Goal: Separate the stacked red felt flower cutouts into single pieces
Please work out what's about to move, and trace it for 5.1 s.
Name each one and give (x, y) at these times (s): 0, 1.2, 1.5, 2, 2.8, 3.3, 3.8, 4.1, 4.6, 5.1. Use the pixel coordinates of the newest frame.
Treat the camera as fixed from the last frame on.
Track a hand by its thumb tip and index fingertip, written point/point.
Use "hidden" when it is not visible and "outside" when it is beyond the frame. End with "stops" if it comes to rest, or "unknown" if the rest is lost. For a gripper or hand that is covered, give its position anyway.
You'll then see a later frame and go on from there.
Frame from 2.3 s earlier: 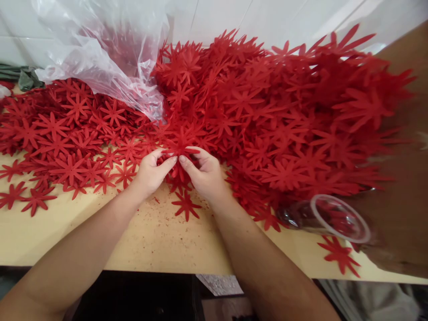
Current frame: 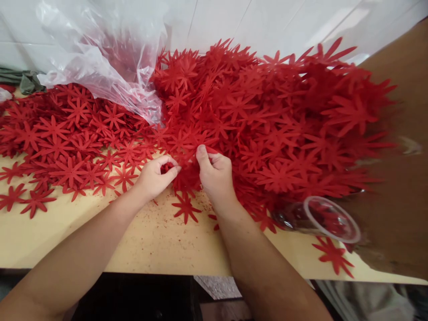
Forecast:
stack of red felt flowers: (181, 153) (176, 156) (174, 154) (185, 151) (184, 153) (175, 162) (180, 150) (179, 151) (183, 152) (166, 152)
red felt flower cutout: hidden hidden hidden hidden (190, 147) (188, 145) (220, 144) (220, 144) (220, 144) hidden
left hand: (178, 168)/(178, 170) (176, 164)/(173, 167) (174, 162)/(172, 164) (181, 160)/(175, 160) (188, 171)/(183, 164) (185, 169)/(181, 171) (180, 166)/(178, 168) (182, 167)/(181, 168) (188, 167)/(182, 163) (165, 154)/(162, 149)

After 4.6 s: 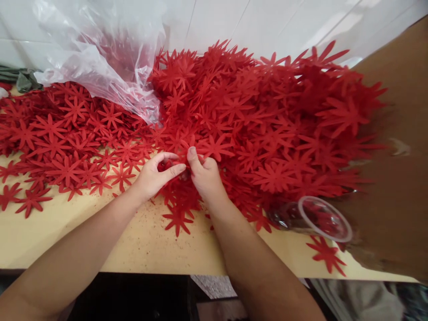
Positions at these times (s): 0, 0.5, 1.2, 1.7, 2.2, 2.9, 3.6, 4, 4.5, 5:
stack of red felt flowers: (181, 152) (164, 152) (165, 152) (171, 150) (176, 153) (172, 152) (175, 151) (165, 147) (168, 154) (174, 155)
left hand: (185, 167)/(180, 163) (163, 154)/(160, 148) (162, 151)/(157, 147) (169, 159)/(167, 160) (169, 162)/(168, 158) (167, 158)/(166, 159) (173, 160)/(169, 161) (167, 152)/(165, 154) (170, 158)/(170, 157) (176, 162)/(172, 158)
right hand: (192, 147)/(188, 170) (218, 137)/(200, 147) (197, 150)/(195, 155) (172, 158)/(177, 148) (191, 146)/(194, 161) (194, 148)/(193, 148) (196, 145)/(189, 158) (179, 156)/(192, 140) (171, 159)/(175, 156) (185, 150)/(185, 151)

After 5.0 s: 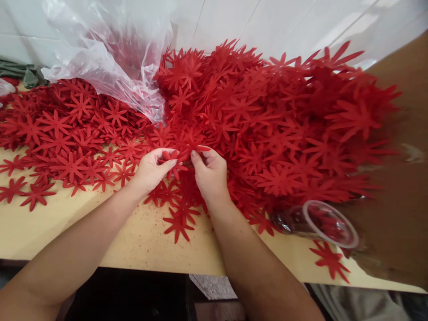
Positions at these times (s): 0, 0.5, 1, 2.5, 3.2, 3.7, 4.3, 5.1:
left hand: (179, 160)/(175, 157) (172, 155)/(168, 158) (177, 159)/(174, 161) (179, 163)/(174, 163) (180, 166)/(177, 167) (177, 165)/(177, 164) (161, 159)/(170, 154) (131, 145)/(137, 136)
right hand: (189, 149)/(189, 150) (213, 139)/(201, 158) (192, 151)/(200, 135) (192, 153)/(194, 149) (190, 153)/(198, 150) (214, 139)/(207, 164) unknown

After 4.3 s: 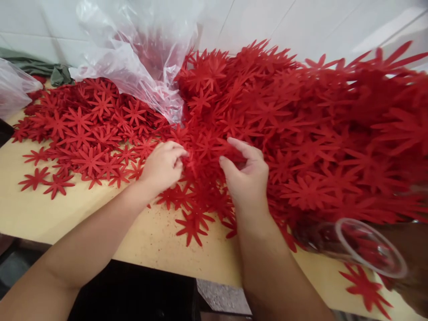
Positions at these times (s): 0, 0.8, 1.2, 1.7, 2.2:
left hand: (177, 159)/(186, 155) (147, 144)/(154, 135) (159, 163)/(155, 150) (161, 157)/(167, 144) (161, 142)/(167, 123)

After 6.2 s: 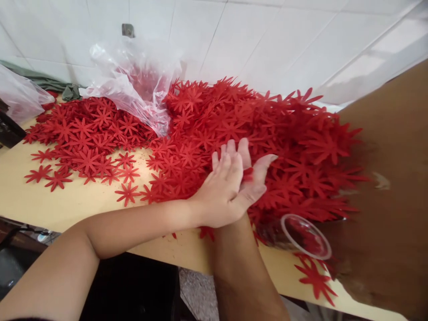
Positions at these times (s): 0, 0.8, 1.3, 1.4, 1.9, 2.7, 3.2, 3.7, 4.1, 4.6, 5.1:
stack of red felt flowers: hidden (190, 154) (190, 156) (189, 154) (185, 155) (184, 154) (188, 154) (189, 155) (189, 164) (181, 168) (187, 154)
left hand: (269, 192)/(257, 145) (185, 163)/(185, 157) (191, 163)/(189, 160) (191, 163)/(188, 161) (182, 163)/(183, 158) (187, 157)/(181, 160) (182, 160)/(180, 157) (182, 159)/(180, 157) (191, 164)/(192, 155) (184, 162)/(184, 162) (184, 158)/(183, 155)
right hand: (271, 170)/(263, 144) (188, 156)/(189, 153) (192, 155)/(194, 166) (192, 155)/(195, 169) (187, 156)/(191, 158) (185, 158)/(189, 159) (202, 152)/(205, 162) (199, 154)/(201, 158) (204, 151)/(201, 169) (210, 151)/(206, 161) (187, 158)/(193, 150)

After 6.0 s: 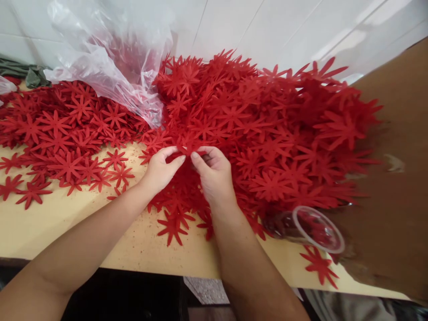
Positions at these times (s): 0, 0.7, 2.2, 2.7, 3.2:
stack of red felt flowers: (188, 146) (194, 160) (197, 155) (176, 152) (183, 151)
left hand: (184, 158)/(187, 149) (193, 170)/(201, 152) (190, 165)/(195, 163) (175, 160)/(179, 152) (192, 152)/(183, 149)
right hand: (192, 154)/(197, 151) (199, 148)/(202, 164) (200, 151)/(200, 149) (231, 138)/(216, 154) (199, 147)/(199, 165)

